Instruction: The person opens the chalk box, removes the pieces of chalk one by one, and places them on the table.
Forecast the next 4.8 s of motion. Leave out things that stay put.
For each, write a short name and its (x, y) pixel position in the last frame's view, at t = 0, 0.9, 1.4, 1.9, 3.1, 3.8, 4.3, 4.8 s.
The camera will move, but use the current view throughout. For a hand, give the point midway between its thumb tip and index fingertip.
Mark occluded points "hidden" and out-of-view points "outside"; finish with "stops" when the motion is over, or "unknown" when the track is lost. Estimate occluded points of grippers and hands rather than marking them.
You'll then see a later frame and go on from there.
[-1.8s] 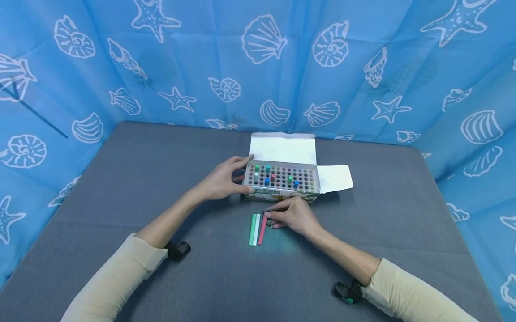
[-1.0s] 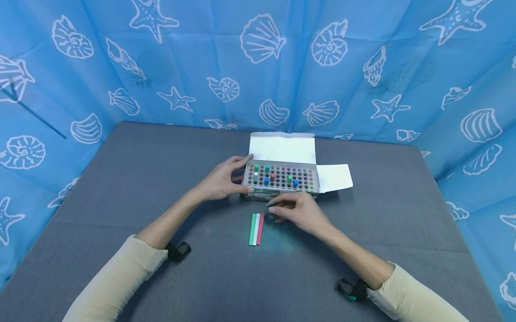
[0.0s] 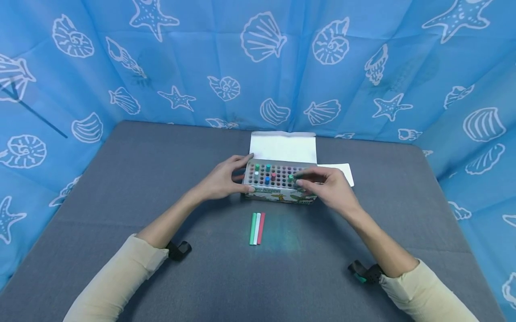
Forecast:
blue chalk stick: hidden (297, 183) (298, 183) (300, 179) (288, 196) (274, 218) (269, 226) (267, 229)
right hand: (301, 180) (302, 184) (302, 184) (305, 178) (294, 184) (280, 203) (276, 212) (275, 214)

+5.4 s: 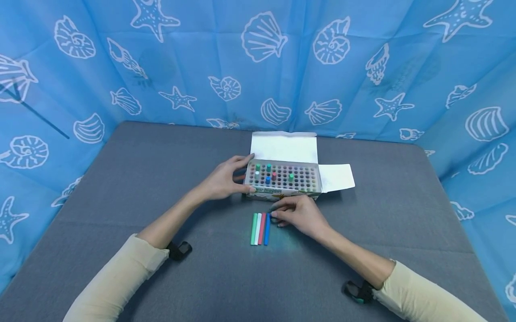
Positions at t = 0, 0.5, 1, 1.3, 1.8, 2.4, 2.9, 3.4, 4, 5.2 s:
green chalk stick: (291, 177) (291, 177) (291, 177) (291, 177) (292, 178) (290, 176) (291, 174) (293, 172) (295, 169) (282, 211)
right hand: (277, 213) (282, 201) (297, 176) (298, 174) (293, 177) (293, 177) (294, 174) (296, 168) (301, 158) (288, 197)

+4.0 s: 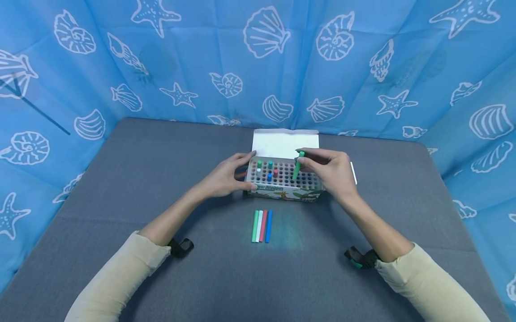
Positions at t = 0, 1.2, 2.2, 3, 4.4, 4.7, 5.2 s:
green chalk stick: (298, 166) (284, 208) (275, 228) stops
right hand: (304, 156) (290, 195) (282, 212) (281, 207) (286, 166) (284, 167) (280, 175)

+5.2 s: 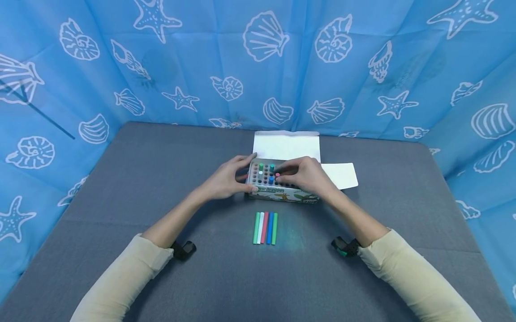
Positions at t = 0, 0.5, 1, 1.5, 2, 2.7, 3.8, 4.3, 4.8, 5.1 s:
red chalk stick: (277, 176) (279, 173) (280, 170) (283, 165) (291, 174) (293, 199) (281, 229) stops
right hand: (280, 177) (281, 177) (286, 166) (289, 158) (297, 161) (298, 185) (287, 214) (288, 215) (288, 209) (287, 202)

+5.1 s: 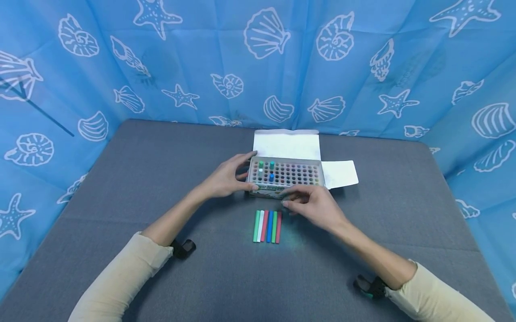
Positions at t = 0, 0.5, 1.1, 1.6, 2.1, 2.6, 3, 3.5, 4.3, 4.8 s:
blue chalk stick: (272, 177) (272, 177) (272, 177) (271, 178) (274, 174) (275, 170) (280, 167) (290, 179) (289, 213) (286, 222)
right hand: (288, 201) (292, 180) (280, 174) (276, 179) (280, 171) (282, 165) (287, 157) (298, 169) (294, 202) (290, 211)

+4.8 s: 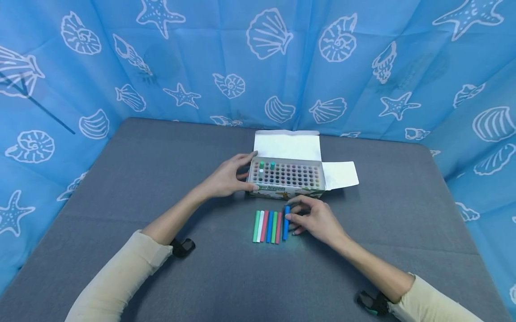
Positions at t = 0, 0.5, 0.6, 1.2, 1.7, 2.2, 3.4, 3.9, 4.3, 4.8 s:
teal chalk stick: (272, 165) (272, 165) (272, 165) (272, 165) (272, 165) (272, 165) (275, 163) (278, 160) (283, 162) (291, 175)
right hand: (291, 212) (290, 216) (290, 216) (290, 210) (289, 189) (286, 169) (282, 160) (286, 154) (292, 154) (299, 165)

